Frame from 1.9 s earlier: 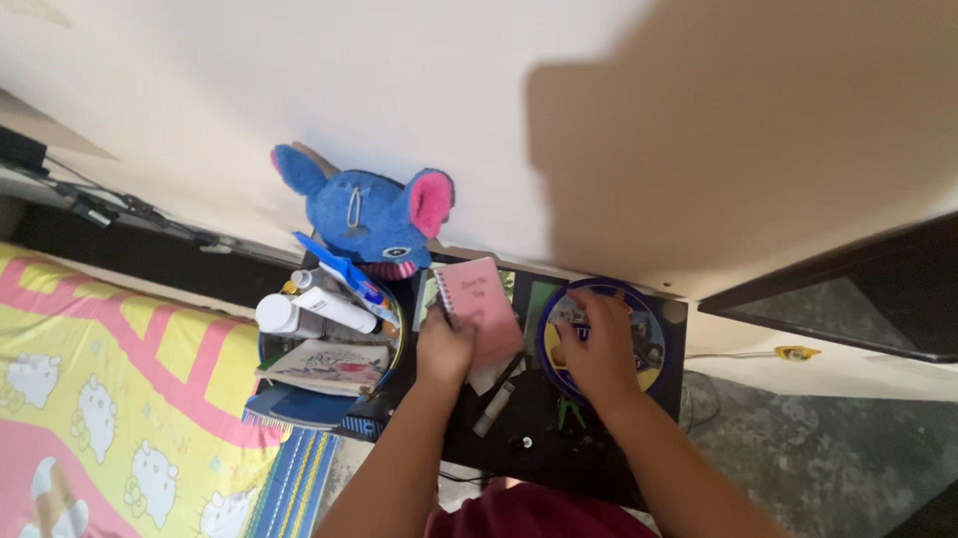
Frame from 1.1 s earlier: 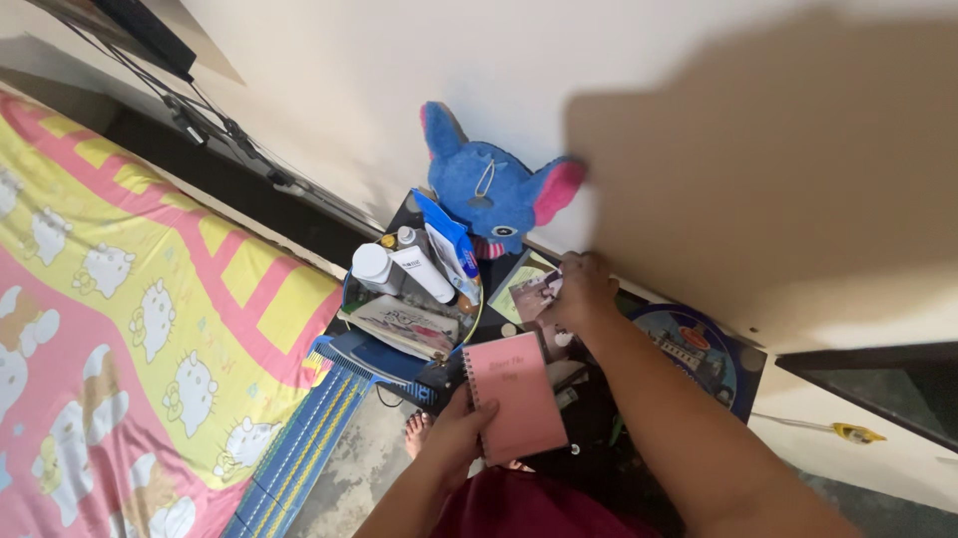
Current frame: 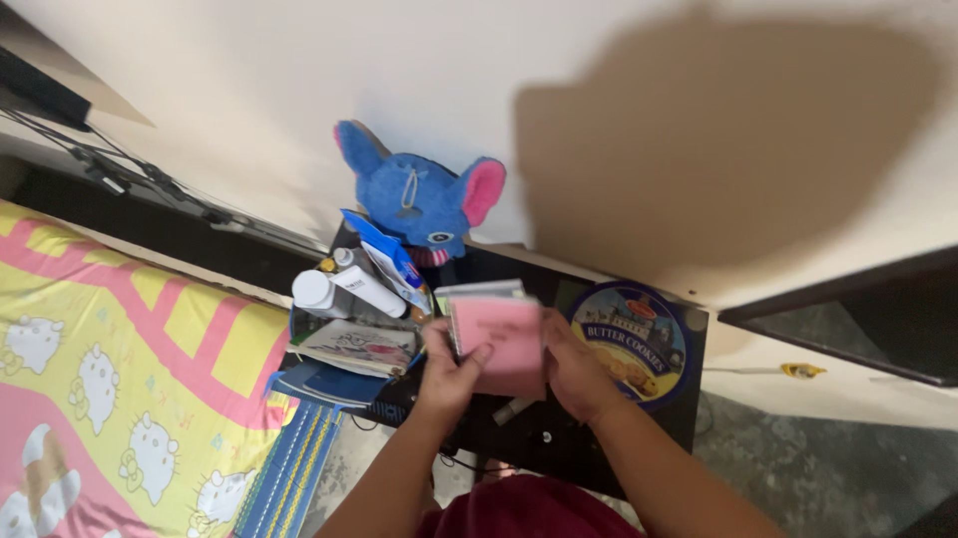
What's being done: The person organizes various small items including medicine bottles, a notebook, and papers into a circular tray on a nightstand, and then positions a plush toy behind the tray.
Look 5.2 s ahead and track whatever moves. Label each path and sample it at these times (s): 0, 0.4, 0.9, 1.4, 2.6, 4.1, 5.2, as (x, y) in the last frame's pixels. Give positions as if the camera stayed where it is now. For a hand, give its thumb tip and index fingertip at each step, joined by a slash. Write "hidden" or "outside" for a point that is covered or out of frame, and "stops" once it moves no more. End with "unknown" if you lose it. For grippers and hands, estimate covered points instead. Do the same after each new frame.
pink spiral notebook: (498, 345) (494, 367) (495, 381) (490, 373) (538, 380) (534, 378) (569, 395)
light green booklet with photos: (486, 291) (543, 379) (545, 397) (540, 385) (531, 321) (532, 333) (576, 359)
printed paper packet: hidden hidden hidden (630, 333) (630, 333) (607, 338) (581, 347)
butter cookie tin lid: (626, 342) (620, 345) (602, 352) (558, 434) stops
left hand: (490, 349)/(472, 321) (468, 358)/(486, 341) (476, 366)/(493, 355) (473, 354)/(489, 344) (519, 375)/(527, 351) (524, 384)/(523, 345) (545, 399)/(527, 342)
right hand: (546, 321)/(524, 312) (632, 325)/(669, 300) (661, 346)/(655, 343) (615, 370)/(635, 353) (606, 322)/(586, 282) (628, 367)/(652, 333) (572, 414)/(589, 377)

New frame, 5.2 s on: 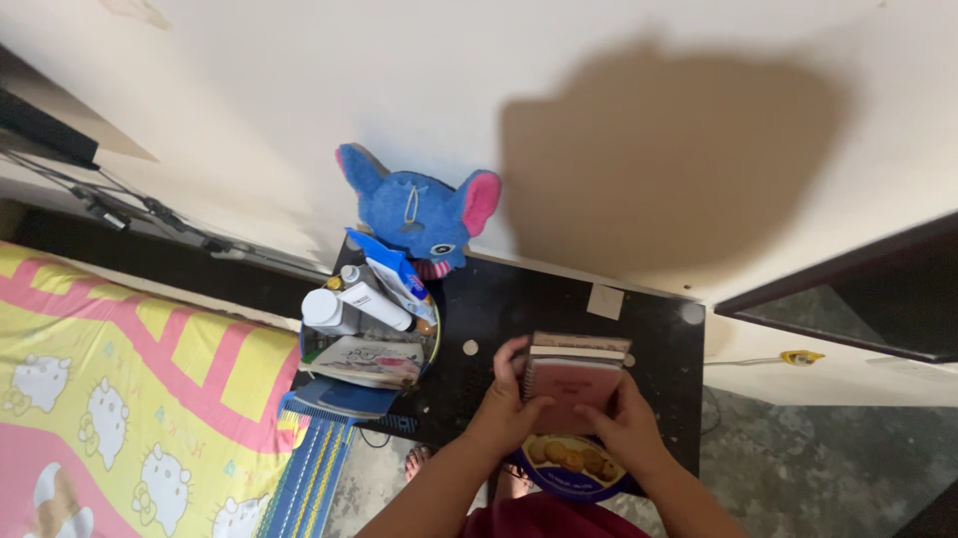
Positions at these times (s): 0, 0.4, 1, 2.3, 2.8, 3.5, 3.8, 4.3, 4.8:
pink spiral notebook: (573, 390) (542, 373) (472, 303) (384, 299) (406, 291) stops
light green booklet with photos: (576, 353) (544, 350) (499, 283) (393, 278) (420, 273) stops
printed paper packet: (581, 341) (551, 337) (518, 279) (402, 272) (438, 287) stops
butter cookie tin lid: (575, 447) (575, 447) (575, 447) (575, 447) (575, 447) (567, 438) (559, 427) (547, 421) (584, 367)
blue Stitch plush toy: (415, 218) (415, 218) (415, 218) (311, 233) (344, 203) (345, 217) (336, 207) (334, 213) (358, 206)
left hand: (550, 396)/(526, 340) (505, 380)/(500, 333) (342, 280)/(364, 249) (312, 272)/(282, 199) (359, 237)/(360, 186) (368, 266)/(342, 193) (344, 241)/(313, 176) (384, 324)/(377, 276) (357, 232)/(305, 153)
right hand: (579, 408)/(593, 370) (553, 390)/(556, 357) (489, 324)/(513, 294) (399, 335)/(429, 304) (442, 350)/(448, 334) (544, 462)/(626, 423) (551, 448)/(649, 421) (528, 503)/(536, 396) (616, 417)/(591, 374)

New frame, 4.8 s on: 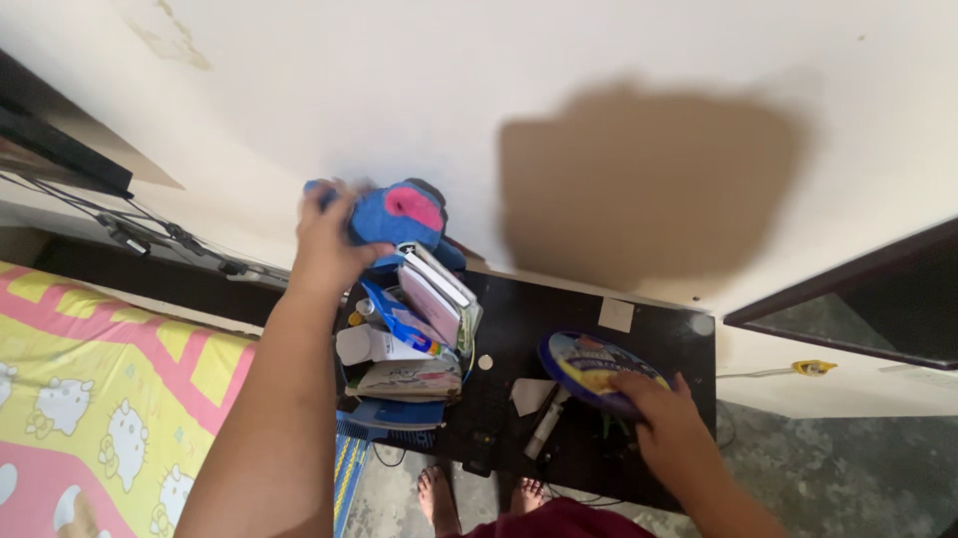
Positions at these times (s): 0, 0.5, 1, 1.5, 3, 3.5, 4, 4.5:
butter cookie tin lid: (606, 374) (610, 351) (683, 330) (587, 244) (462, 223) hidden hidden hidden
blue Stitch plush toy: (392, 218) (428, 218) (516, 235) (557, 329) (533, 353) stops
round tin of toiletries: (407, 347) (407, 347) (407, 347) (407, 347) (427, 299) (428, 298) (413, 300) (413, 300)
blue comb: (382, 433) (382, 433) (382, 433) (382, 433) (382, 433) (382, 433) (382, 433) (365, 421)
left hand: (388, 244)/(341, 169) (449, 237)/(457, 206) (543, 227)/(573, 217) (517, 332)/(530, 276) (423, 364)/(442, 358) (424, 366)/(440, 360) (421, 376)/(430, 367) (329, 402)/(329, 388)
right hand: (640, 422)/(613, 381) (654, 390)/(634, 351) (723, 393)/(722, 355) (645, 300)/(648, 274) (500, 243)/(519, 235) (495, 262)/(511, 239) (518, 293)/(525, 284) (397, 447)/(393, 432)

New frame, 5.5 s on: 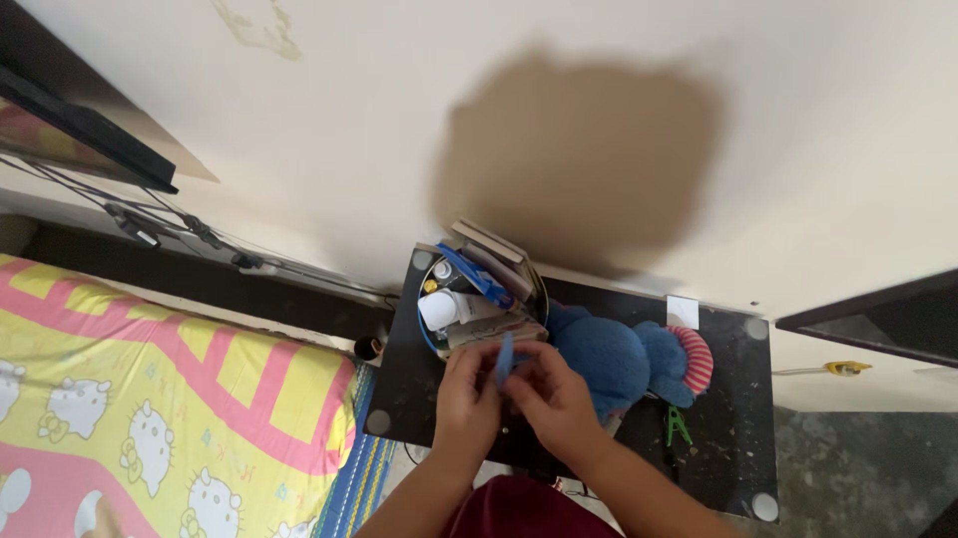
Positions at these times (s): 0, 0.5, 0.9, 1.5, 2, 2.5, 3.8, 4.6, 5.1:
blue comb: (506, 360) (632, 211) (506, 234) hidden hidden hidden hidden hidden hidden
black remote control: (551, 442) (551, 442) (551, 442) (540, 432) (513, 432) (468, 356) (482, 351) stops
green clothespin: (677, 426) (677, 426) (677, 426) (677, 426) (677, 426) (677, 426) (667, 424) (662, 483) (546, 357)
small pale tube: (616, 433) (616, 433) (616, 433) (616, 433) (616, 433) (616, 433) (608, 431) (627, 461) (531, 338)
slim black pen-like item: hidden hidden hidden hidden hidden hidden (603, 413) (578, 441) (471, 315)
flat blue booklet: (510, 364) (510, 364) (510, 364) (510, 360) (494, 322) (492, 310) (496, 324) stops
left hand: (497, 373)/(502, 349) (495, 279)/(505, 234) (500, 293)/(512, 245) (481, 393)/(489, 341) (470, 323)/(467, 302) (467, 327)/(472, 306) (604, 454)/(584, 425) (604, 465)/(577, 467) (464, 346)/(462, 348)
right hand: (515, 377)/(511, 352) (650, 226)/(646, 224) (525, 251)/(522, 239) (553, 467)/(523, 433) (516, 450)/(504, 409) (484, 367)/(469, 335) (666, 442)/(674, 415) (636, 494)/(627, 453) (526, 358)/(529, 328)

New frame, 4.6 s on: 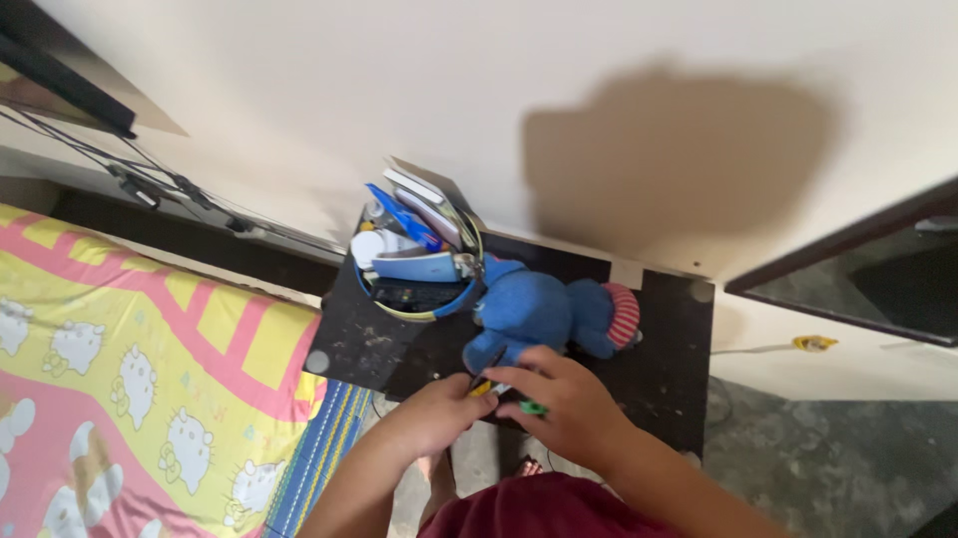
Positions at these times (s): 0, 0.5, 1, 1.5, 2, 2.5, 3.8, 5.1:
blue Stitch plush toy: (536, 311) (536, 311) (536, 311) (536, 311) (536, 311) (520, 310) (504, 212) (525, 234)
green clothespin: (531, 408) (417, 285) (394, 276) (405, 283) (388, 305) hidden hidden hidden
small pale tube: (498, 386) (367, 259) (344, 247) hidden hidden hidden hidden hidden
slim black pen-like item: (482, 380) (369, 251) hidden hidden hidden hidden hidden hidden
scrap of white tissue: hidden hidden hidden hidden hidden hidden (521, 273) (628, 509)
flat blue booklet: (418, 267) (418, 267) (400, 269) (381, 270) (388, 264) (399, 260) stops
left hand: (493, 397)/(478, 403) (357, 277)/(365, 283) (357, 251)/(364, 250) (348, 256)/(351, 229) (357, 280)/(361, 264) (392, 290)/(394, 284) (470, 317)/(471, 298) (540, 274)/(474, 203)
right hand: (503, 415)/(493, 375) (406, 286)/(405, 256) (389, 273)/(389, 248) (408, 293)/(407, 271) (406, 315)/(400, 294) (544, 361)/(518, 292) (525, 248)/(535, 220) (639, 480)/(643, 466)

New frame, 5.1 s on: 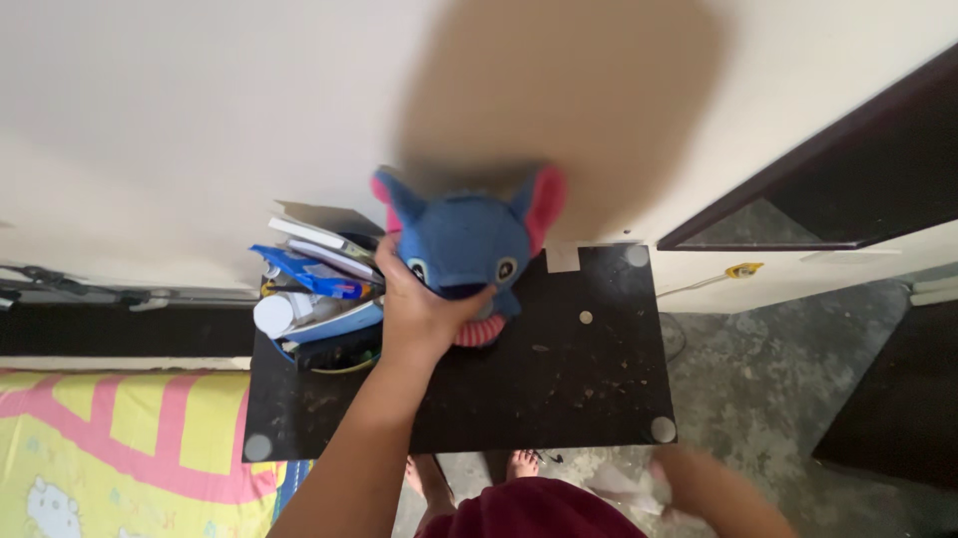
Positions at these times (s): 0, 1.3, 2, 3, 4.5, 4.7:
blue Stitch plush toy: (464, 251) (296, 237) (276, 239) (388, 238) (471, 206) (473, 200)
round tin of toiletries: (326, 309) (326, 309) (349, 341) (329, 293) stops
small white paper square: (563, 257) (563, 257) (563, 257) (546, 239) (548, 264) (548, 264)
silver coin: (585, 317) (403, 346) hidden hidden hidden hidden
left hand: (492, 290)/(402, 231) (369, 279)/(223, 232) (351, 280)/(201, 217) (442, 280)/(301, 238) (490, 246)/(405, 202) (490, 246)/(403, 196)
right hand: (629, 454)/(628, 439) (422, 353)/(436, 316) (388, 337)/(405, 305) (533, 251)/(567, 235) (562, 267)/(565, 254) (560, 268)/(561, 255)

